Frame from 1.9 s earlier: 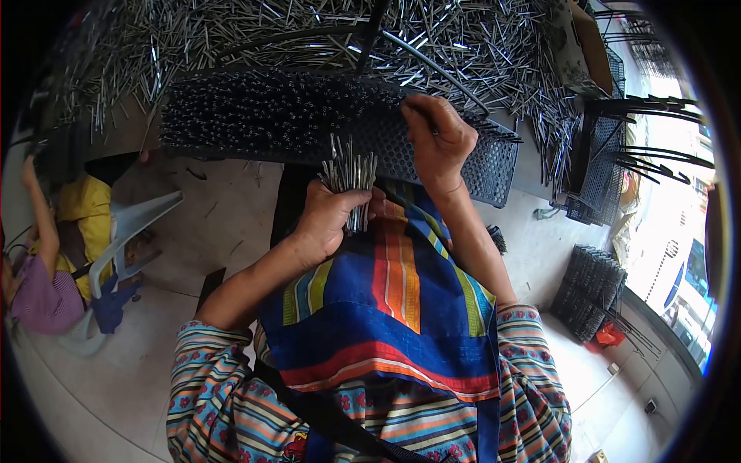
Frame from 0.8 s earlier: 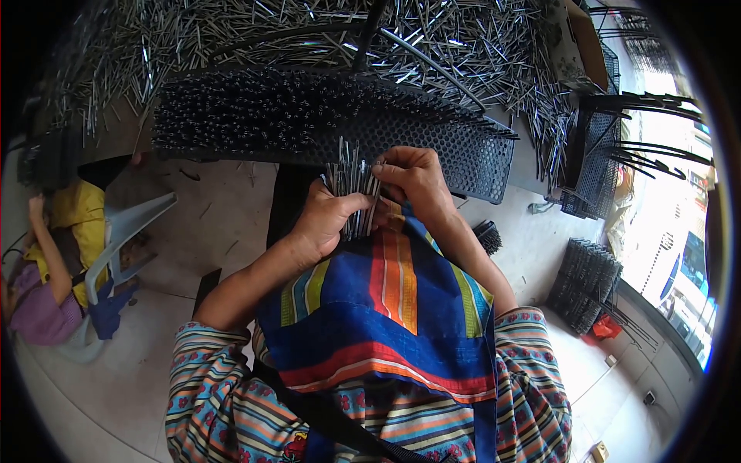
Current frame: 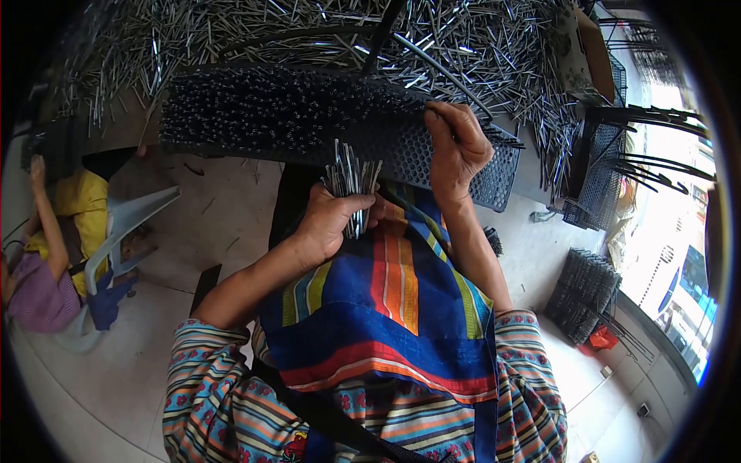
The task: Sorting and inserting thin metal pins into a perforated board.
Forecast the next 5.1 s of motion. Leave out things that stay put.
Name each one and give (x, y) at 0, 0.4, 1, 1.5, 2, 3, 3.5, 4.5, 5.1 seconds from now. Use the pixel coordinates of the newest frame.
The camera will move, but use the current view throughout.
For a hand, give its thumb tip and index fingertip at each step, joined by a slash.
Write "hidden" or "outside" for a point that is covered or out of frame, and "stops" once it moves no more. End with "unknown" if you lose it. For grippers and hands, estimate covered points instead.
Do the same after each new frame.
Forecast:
bundle of thin metal pins: (353, 183) (358, 188) (356, 186) (358, 185) (355, 184) (365, 182) (364, 186) (373, 187) (375, 188)
thin metal pin: hidden hidden hidden hidden hidden (387, 181) (408, 173) hidden hidden
left hand: (373, 199)/(375, 189) (375, 205)/(380, 195) (377, 199)/(380, 193) (378, 196)/(381, 187) (379, 195)/(381, 183) (382, 195)/(386, 186) (384, 199)/(388, 190) (394, 196)/(399, 194) (392, 199)/(397, 200)
right hand: (431, 114)/(431, 104) (419, 119)/(420, 110) (404, 122)/(407, 114) (405, 118)/(406, 107) (404, 164)/(403, 162) (423, 126)/(427, 116) (415, 163)/(414, 160) (404, 178)/(408, 175) (466, 135)/(468, 131)

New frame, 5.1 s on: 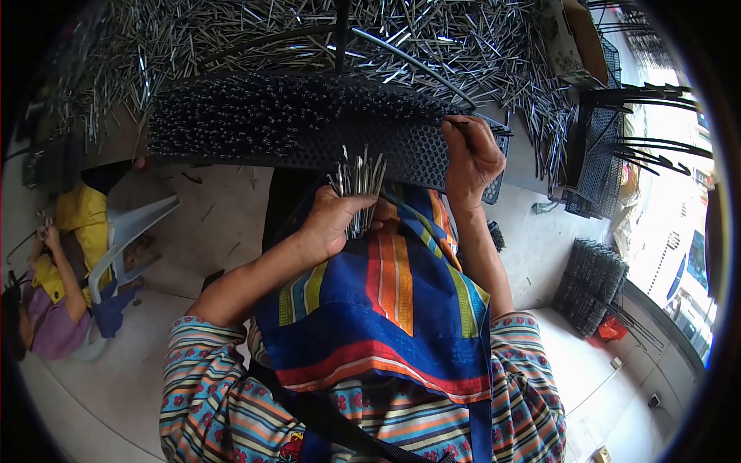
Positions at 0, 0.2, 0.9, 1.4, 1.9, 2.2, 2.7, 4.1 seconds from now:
bundle of thin metal pins: (359, 186) (361, 186) (363, 187) (359, 187) (359, 184) (357, 182) (337, 186) (337, 183)
thin metal pin: hidden hidden hidden hidden (381, 175) (385, 176) (393, 149) hidden
left hand: (376, 196)/(382, 197) (378, 199)/(383, 196) (378, 202)/(382, 201) (375, 199)/(380, 198) (375, 193)/(381, 191) (376, 194)/(382, 188) (355, 191)/(361, 188) (360, 194)/(362, 183)
right hand: (448, 126)/(449, 122) (449, 130)/(452, 126) (453, 122)/(454, 123) (430, 130)/(434, 121) (426, 125)/(426, 108) (418, 150)/(419, 140) (398, 142)/(399, 145) (368, 119)/(372, 112)

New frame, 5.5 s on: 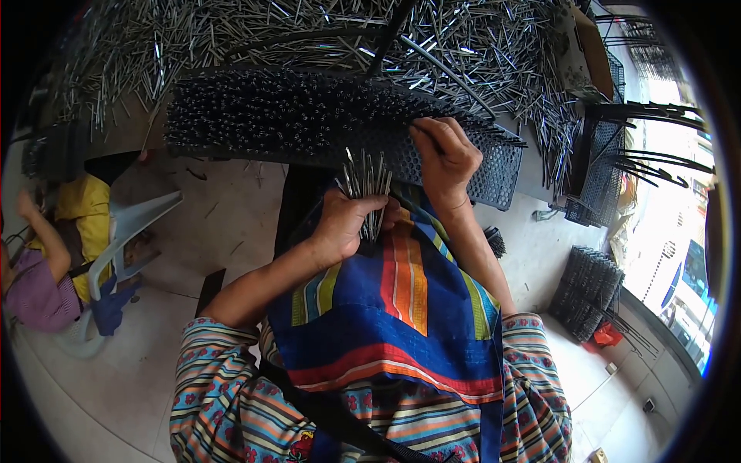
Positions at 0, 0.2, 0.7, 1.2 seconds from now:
right hand: (417, 131)/(421, 123) (405, 158)/(410, 150) (445, 142)/(448, 138) (439, 136)/(444, 130)

